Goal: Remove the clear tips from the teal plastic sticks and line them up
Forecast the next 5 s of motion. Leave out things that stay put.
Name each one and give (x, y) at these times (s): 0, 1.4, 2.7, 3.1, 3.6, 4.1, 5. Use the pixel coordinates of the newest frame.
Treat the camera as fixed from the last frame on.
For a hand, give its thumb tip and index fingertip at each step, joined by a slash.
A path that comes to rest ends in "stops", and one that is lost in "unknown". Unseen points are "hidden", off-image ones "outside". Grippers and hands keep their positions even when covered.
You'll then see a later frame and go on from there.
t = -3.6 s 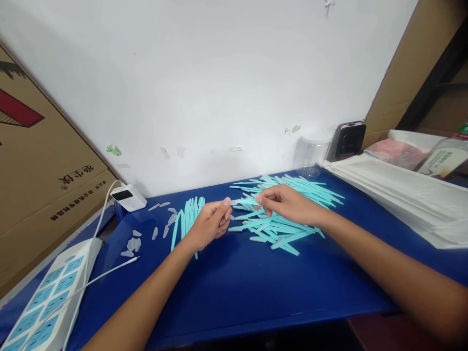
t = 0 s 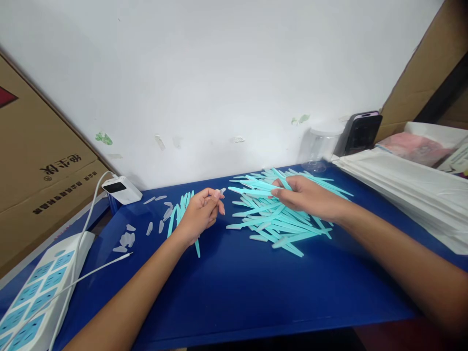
clear plastic tip: (222, 191) (229, 198) hidden hidden hidden hidden hidden
left hand: (223, 192)/(222, 200) (223, 200)/(230, 198) (211, 194)/(219, 203) (216, 204)/(219, 201) (224, 195)/(224, 208) (223, 196)/(226, 197) (228, 194)/(227, 202)
right hand: (270, 193)/(284, 200) (268, 199)/(296, 201) (266, 190)/(265, 201) (262, 195)/(262, 207) (264, 195)/(261, 207) (262, 197)/(261, 209) (262, 199)/(289, 218)

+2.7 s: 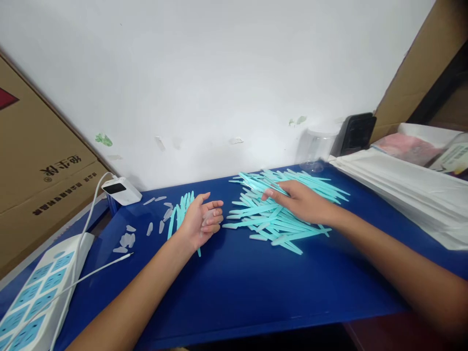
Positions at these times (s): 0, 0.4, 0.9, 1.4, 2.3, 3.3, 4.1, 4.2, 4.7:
bunch of teal plastic sticks: (263, 187) (259, 189) (261, 188) (260, 189) (259, 194) (260, 196) stops
left hand: (211, 194)/(219, 203) (216, 203)/(219, 201) (224, 195)/(224, 208) (223, 196)/(226, 196) (228, 194)/(227, 201) (231, 196)/(231, 198) (229, 195)/(233, 200) (229, 195)/(233, 201) (232, 198)/(235, 204)
right hand: (265, 189)/(264, 201) (261, 195)/(261, 206) (263, 194)/(261, 206) (261, 196)/(260, 208) (261, 198)/(288, 216) (267, 201)/(287, 209) (267, 203)/(298, 201) stops

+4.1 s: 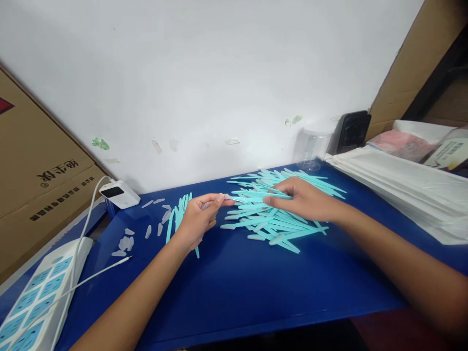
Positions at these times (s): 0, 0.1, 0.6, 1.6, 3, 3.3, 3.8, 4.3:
bunch of teal plastic sticks: (257, 196) (256, 196) (257, 198) (262, 185) hidden (287, 179) (295, 169) (280, 170)
left hand: (225, 196)/(230, 201) (225, 196)/(230, 202) (229, 199)/(232, 205) (219, 192)/(234, 204) (221, 208)/(225, 203) (221, 208)/(226, 203) (221, 208)/(225, 203) (207, 200)/(211, 197)
right hand: (264, 203)/(294, 200) (264, 203)/(294, 200) (264, 205)/(293, 202) (262, 188)/(286, 199) unknown

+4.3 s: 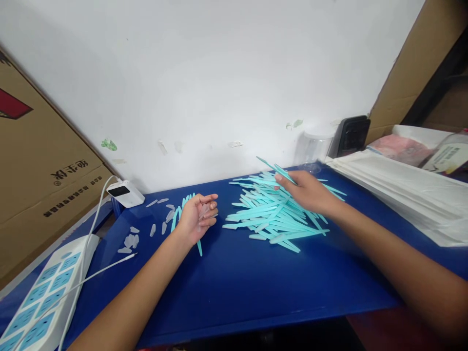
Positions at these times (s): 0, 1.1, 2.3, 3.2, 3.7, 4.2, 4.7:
bunch of teal plastic sticks: (281, 173) (273, 178) (268, 192) (271, 187) (276, 177) (275, 183) (271, 190)
clear plastic tip: hidden hidden hidden (228, 199) (211, 231) stops
left hand: (211, 200)/(215, 197) (225, 209)/(218, 216) (235, 202)/(234, 207) (229, 197)/(228, 205) (203, 181)/(203, 198) (221, 222)/(205, 230) (219, 221)/(204, 229)
right hand: (275, 175)/(277, 191) (267, 182)/(283, 197) (260, 196)/(269, 207) (265, 192)/(277, 203) (274, 179)/(274, 190) (267, 188)/(272, 194) (263, 196)/(283, 202)

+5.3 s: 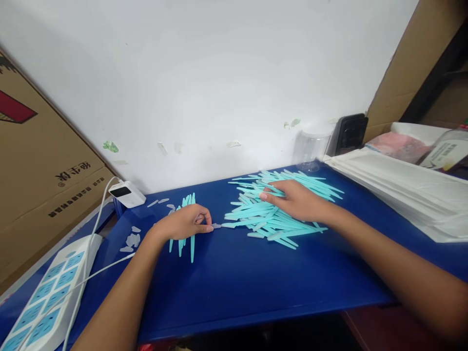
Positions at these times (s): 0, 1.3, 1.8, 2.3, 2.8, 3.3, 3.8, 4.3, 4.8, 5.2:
bunch of teal plastic sticks: (268, 189) (267, 196) (268, 196) (264, 194) (265, 194) (279, 176) hidden hidden hidden hidden
clear plastic tip: (216, 226) (229, 216) (229, 214) (225, 201) (229, 203) hidden hidden hidden hidden hidden
left hand: (216, 228)/(208, 229) (228, 215)/(223, 221) (230, 212)/(224, 219) (222, 196)/(217, 206) (228, 200)/(219, 211) (208, 198)/(214, 194) (218, 195)/(220, 189) (224, 194)/(226, 199) stops
right hand: (259, 196)/(277, 204) (262, 208)/(265, 216) (261, 209)/(261, 219) (255, 202)/(251, 215) (253, 206)/(252, 216) (272, 182)/(277, 185) (267, 187)/(272, 192) (262, 193)/(268, 208) (250, 224)/(254, 228) (242, 235)/(251, 242)

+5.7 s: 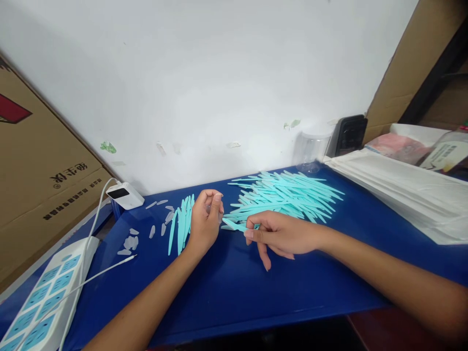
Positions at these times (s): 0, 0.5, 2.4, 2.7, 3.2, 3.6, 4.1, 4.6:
bunch of teal plastic sticks: (185, 215) (185, 215) (185, 215) (185, 215) (188, 216) (190, 216) (192, 216) (195, 202)
teal plastic stick: hidden hidden hidden hidden hidden hidden (197, 241) (193, 250)
left hand: (222, 193)/(221, 198) (223, 194)/(222, 199) (198, 185)/(202, 195) (166, 186)/(169, 190) unknown
right hand: (244, 238)/(252, 245) (243, 238)/(251, 246) (279, 183)/(281, 184) (238, 205)/(245, 208) unknown

